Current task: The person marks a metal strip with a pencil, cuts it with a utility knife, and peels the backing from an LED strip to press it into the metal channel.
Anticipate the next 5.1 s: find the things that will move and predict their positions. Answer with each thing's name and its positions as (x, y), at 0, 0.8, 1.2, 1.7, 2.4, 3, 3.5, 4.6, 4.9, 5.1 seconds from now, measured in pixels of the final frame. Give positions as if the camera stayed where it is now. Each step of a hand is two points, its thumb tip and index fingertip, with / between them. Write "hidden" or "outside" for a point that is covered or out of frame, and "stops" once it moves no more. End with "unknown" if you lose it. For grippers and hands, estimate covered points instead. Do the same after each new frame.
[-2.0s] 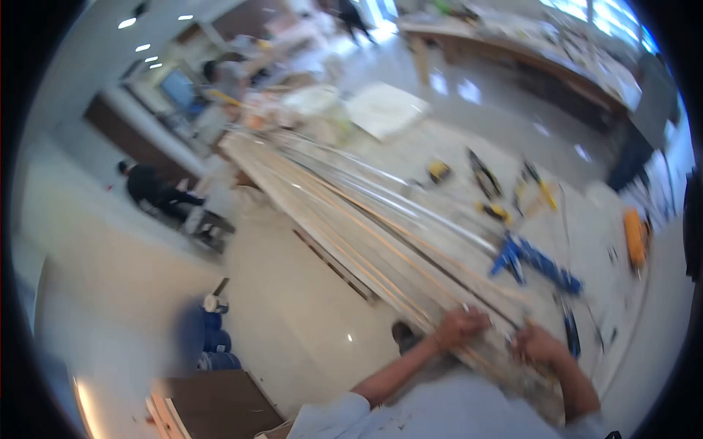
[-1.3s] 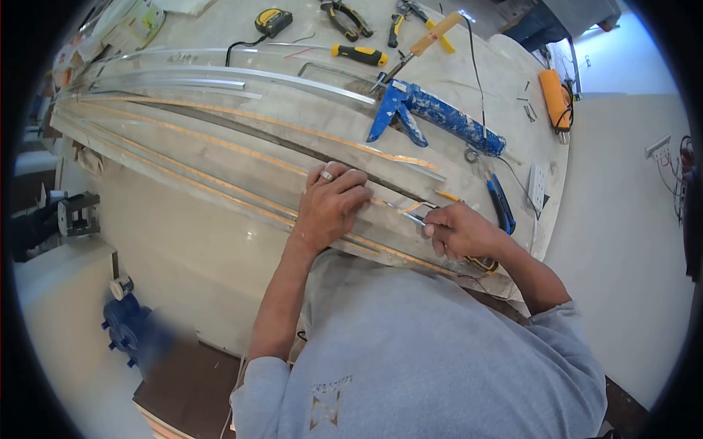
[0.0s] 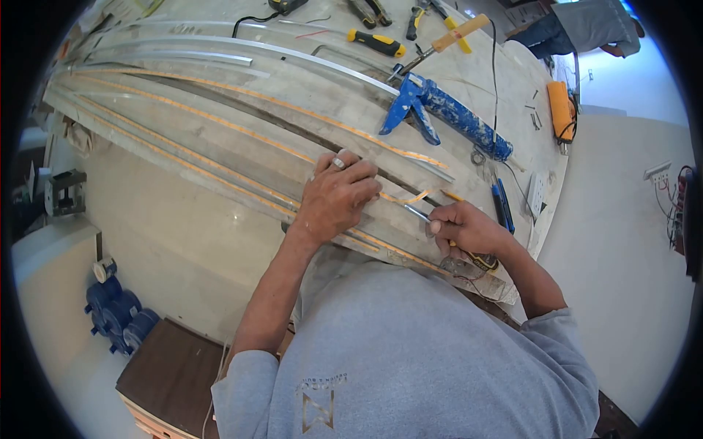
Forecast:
orange LED strip on thin metal channel: (264, 139) (263, 138) (263, 138) (266, 139) (271, 147) (274, 147) (275, 148) (255, 139) (293, 152) (305, 143)
small silver blade: (418, 214) (422, 214) (421, 213) (446, 207) (392, 199) (402, 203) (400, 202) hidden hidden hidden
left hand: (370, 195)/(374, 189) (371, 194)/(370, 190) (371, 194)/(370, 190) (371, 195)/(373, 189) (370, 193)/(376, 184) (373, 192)/(379, 182) (373, 191)/(377, 183) (356, 179)/(358, 166) (381, 165)/(380, 169) (386, 166)/(380, 170)
right hand: (431, 226)/(437, 237) (441, 225)/(438, 223) (439, 230)/(436, 226) (457, 223)/(457, 218) (394, 205)/(408, 199) (399, 207)/(410, 211) (396, 208)/(409, 205) (395, 186)/(416, 186) (398, 186)/(416, 183) (403, 184)/(420, 180)

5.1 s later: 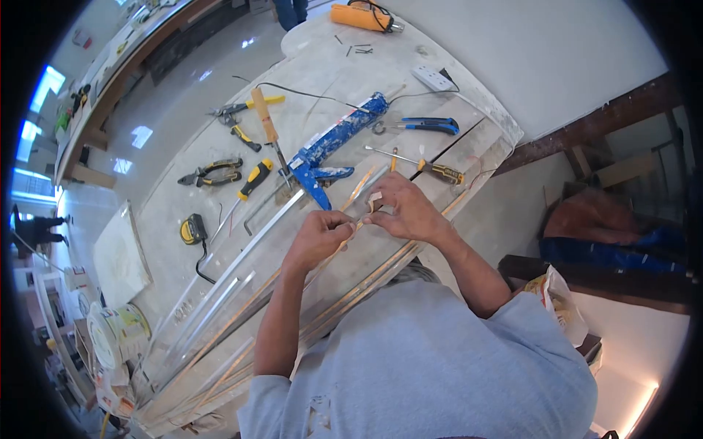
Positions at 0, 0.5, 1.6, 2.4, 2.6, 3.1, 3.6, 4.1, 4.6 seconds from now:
orange LED strip on thin metal channel: (312, 274) (311, 275) (273, 318) (272, 320) (271, 320) (265, 325) stops
left hand: (351, 224)/(353, 226) (352, 223)/(351, 229) (349, 237)/(355, 232) stops
right hand: (368, 219)/(371, 205) (366, 218)/(372, 210) (399, 204)/(396, 173) (373, 204)/(363, 177) (374, 201)/(367, 181) (366, 209)/(354, 192) (371, 221)/(359, 219) stops

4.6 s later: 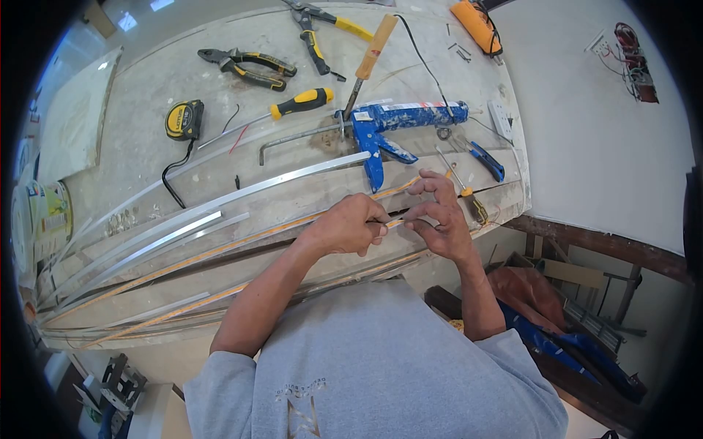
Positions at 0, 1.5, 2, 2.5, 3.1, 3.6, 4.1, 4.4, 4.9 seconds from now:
orange LED strip on thin metal channel: (235, 290) (233, 290) (233, 290) (232, 293) (226, 299) (226, 308) (227, 308) (226, 308) (231, 304)
screwdriver with worn yellow-black handle: (467, 194) (464, 187) (466, 213) (470, 209) (472, 158) (468, 131) (475, 130) (468, 126) (468, 126)
right hand: (411, 224)/(410, 216) (461, 191)/(464, 174) (470, 218)/(467, 202) (467, 208)/(472, 192) (470, 169)/(478, 151) (462, 132)/(458, 108) (456, 126)/(454, 105) (432, 213)/(421, 194) (423, 233)/(428, 226)

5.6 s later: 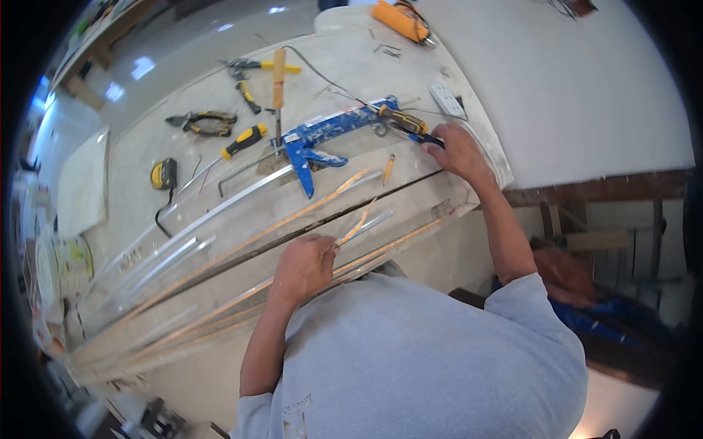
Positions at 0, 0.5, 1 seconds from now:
screwdriver with worn yellow-black handle: (391, 115) (387, 110) (429, 216)
left hand: (331, 250)/(329, 250) (339, 248)/(333, 245) (344, 246)/(333, 246)
right hand: (425, 142)/(434, 134) (395, 117)/(393, 99) (439, 211)/(410, 205)

